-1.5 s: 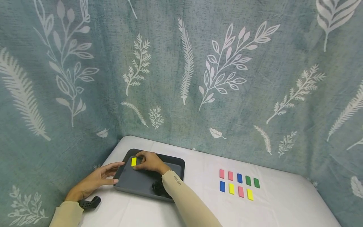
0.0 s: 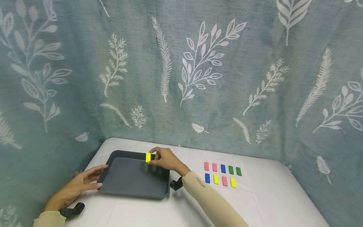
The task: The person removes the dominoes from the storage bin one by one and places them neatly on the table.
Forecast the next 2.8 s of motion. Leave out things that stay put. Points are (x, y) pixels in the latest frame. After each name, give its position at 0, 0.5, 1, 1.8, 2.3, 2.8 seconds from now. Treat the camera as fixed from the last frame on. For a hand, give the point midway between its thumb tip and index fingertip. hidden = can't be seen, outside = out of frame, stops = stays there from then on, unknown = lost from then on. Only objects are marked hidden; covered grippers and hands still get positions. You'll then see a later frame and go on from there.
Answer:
yellow domino: (148, 158) (168, 158) (187, 161) (216, 171) (233, 178) (241, 182)
right hand: (154, 156) (173, 157) (191, 161) (220, 170) (236, 176) (244, 179)

